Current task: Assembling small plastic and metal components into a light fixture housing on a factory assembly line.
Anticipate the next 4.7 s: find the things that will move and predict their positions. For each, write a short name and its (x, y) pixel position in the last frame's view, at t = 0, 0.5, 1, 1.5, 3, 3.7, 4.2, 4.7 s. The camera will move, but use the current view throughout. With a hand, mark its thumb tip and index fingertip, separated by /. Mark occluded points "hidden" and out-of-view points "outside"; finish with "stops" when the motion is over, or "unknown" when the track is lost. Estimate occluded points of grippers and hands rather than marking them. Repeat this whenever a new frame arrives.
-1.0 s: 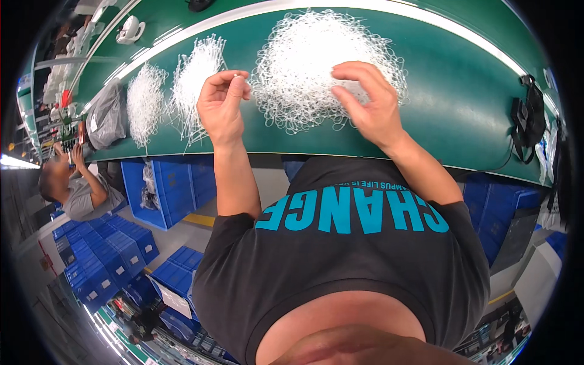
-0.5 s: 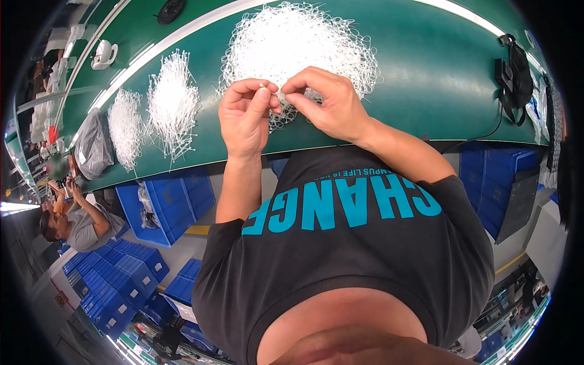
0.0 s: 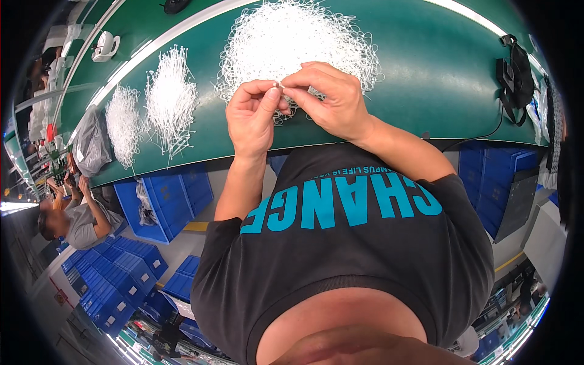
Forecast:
left hand: (274, 92)/(274, 84) (271, 91)/(268, 84) (278, 93)/(276, 85) (277, 92)/(276, 83) (199, 97)/(196, 94) (260, 90)/(259, 83) (265, 87)/(264, 80) (270, 90)/(268, 84)
right hand: (292, 87)/(291, 85) (292, 90)/(289, 88) (292, 89)/(292, 85) (289, 92)/(295, 84) (320, 64)/(325, 57) (286, 91)/(283, 86) (289, 84)/(288, 84) (288, 85)/(287, 87)

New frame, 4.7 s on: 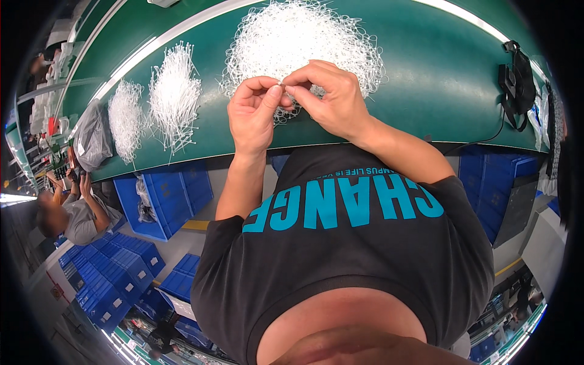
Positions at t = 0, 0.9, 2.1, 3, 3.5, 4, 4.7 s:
thin white plastic tie: hidden hidden hidden (167, 135) (218, 103) (280, 82) (276, 80)
left hand: (275, 88)/(274, 82) (281, 90)/(280, 83) (192, 143)/(190, 143) (170, 130)/(170, 132) (205, 99)/(205, 93) (275, 85)/(274, 79) (272, 83)/(271, 76)
right hand: (294, 84)/(293, 85) (295, 87)/(308, 79) (324, 70)/(326, 63) (320, 75)/(322, 71) (278, 103)/(275, 84) (288, 81)/(291, 74) (288, 86)/(291, 84)

